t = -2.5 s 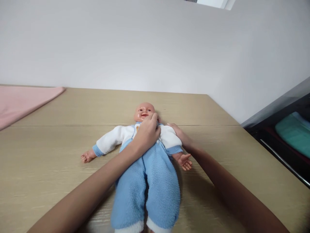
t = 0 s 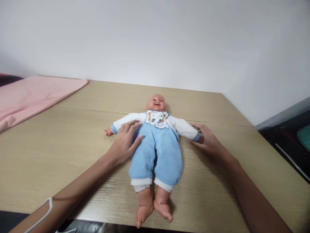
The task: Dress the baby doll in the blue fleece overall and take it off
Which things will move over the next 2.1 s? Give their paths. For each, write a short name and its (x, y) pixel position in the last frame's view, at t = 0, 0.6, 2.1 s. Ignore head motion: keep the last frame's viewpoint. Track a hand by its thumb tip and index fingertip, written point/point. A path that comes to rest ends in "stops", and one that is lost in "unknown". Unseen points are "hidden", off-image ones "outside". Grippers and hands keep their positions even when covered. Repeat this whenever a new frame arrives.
left hand: (142, 135)/(143, 123) (146, 193)/(140, 161) (174, 122)/(177, 117)
right hand: (189, 139)/(190, 124) (190, 138)/(189, 131) (197, 128)/(198, 118)

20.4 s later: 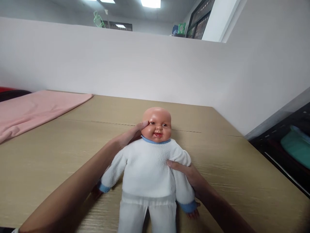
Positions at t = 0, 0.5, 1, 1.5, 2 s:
baby doll in white clothes: (149, 178) (151, 155) (151, 144) stops
left hand: (149, 119)/(160, 130) (149, 111)/(158, 120) unknown
right hand: (166, 161)/(163, 150) (171, 144)/(169, 140) (169, 147)/(172, 138) (171, 146)/(173, 145) (171, 145)/(172, 146)

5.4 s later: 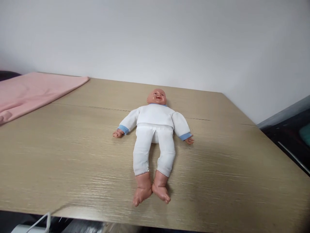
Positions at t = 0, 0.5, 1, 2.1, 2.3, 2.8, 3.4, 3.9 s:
blue fleece overall: hidden hidden outside (168, 169) (167, 165) (165, 163) (158, 166) (165, 164)

